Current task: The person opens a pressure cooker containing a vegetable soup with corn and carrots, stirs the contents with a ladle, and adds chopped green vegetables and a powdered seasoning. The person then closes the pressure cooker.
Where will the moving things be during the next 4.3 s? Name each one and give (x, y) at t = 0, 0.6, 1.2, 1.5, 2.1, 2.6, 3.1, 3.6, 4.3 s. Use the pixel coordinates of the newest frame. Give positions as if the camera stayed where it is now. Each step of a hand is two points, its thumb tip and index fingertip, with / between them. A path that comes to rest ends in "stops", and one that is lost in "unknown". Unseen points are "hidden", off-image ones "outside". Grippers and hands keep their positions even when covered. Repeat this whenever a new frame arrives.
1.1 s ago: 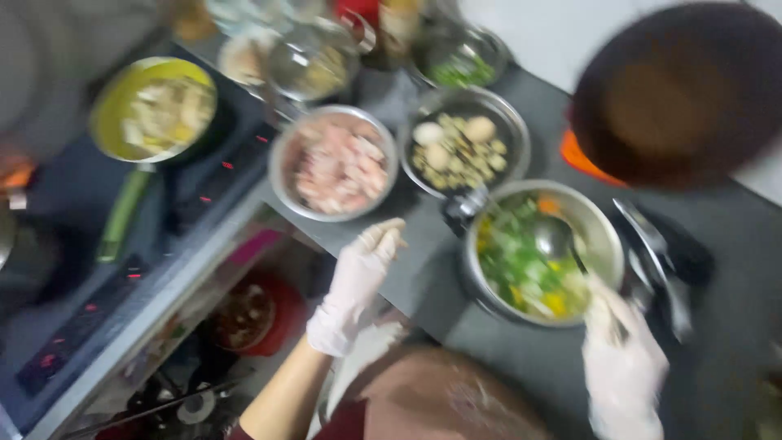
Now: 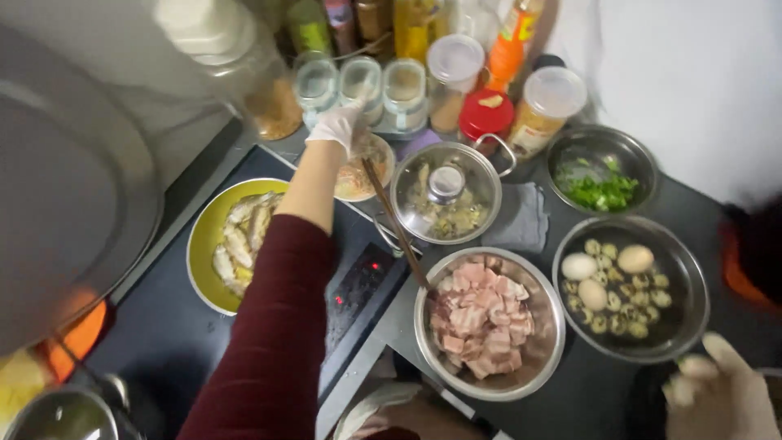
blue-rimmed flip-lid jar of off-white seasoning: (360, 88) (360, 58) (679, 368) outside outside outside outside (748, 421) (700, 419)
left hand: (350, 110)/(346, 96) (358, 87)/(359, 81) (595, 397)/(613, 378) outside outside outside outside outside outside
right hand: (721, 349)/(695, 358) outside/(705, 319) outside outside outside outside outside outside outside

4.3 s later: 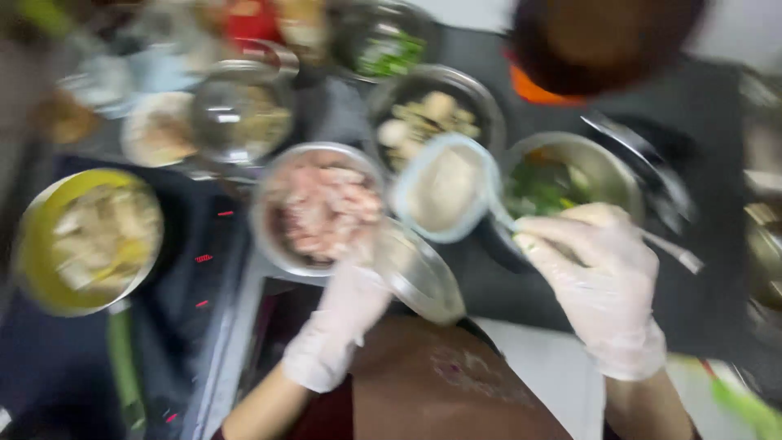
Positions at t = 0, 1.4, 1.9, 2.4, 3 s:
blue-rimmed flip-lid jar of off-white seasoning: (444, 188) (153, 58) stops
blue-rimmed flip-lid jar of white seasoning: (95, 79) (95, 79) (85, 65) (89, 23) (479, 202)
small blue plastic seasoning spoon: hidden hidden hidden (105, 42) (491, 214)
left hand: (388, 233)/(390, 231) (129, 76)/(111, 76) (78, 68)/(103, 78) (75, 107)/(91, 122) (452, 259)/(459, 262)
right hand: (529, 228)/(532, 221) (222, 83)/(209, 58) (235, 102)/(215, 81) (223, 132)/(221, 113) (514, 233)/(522, 231)

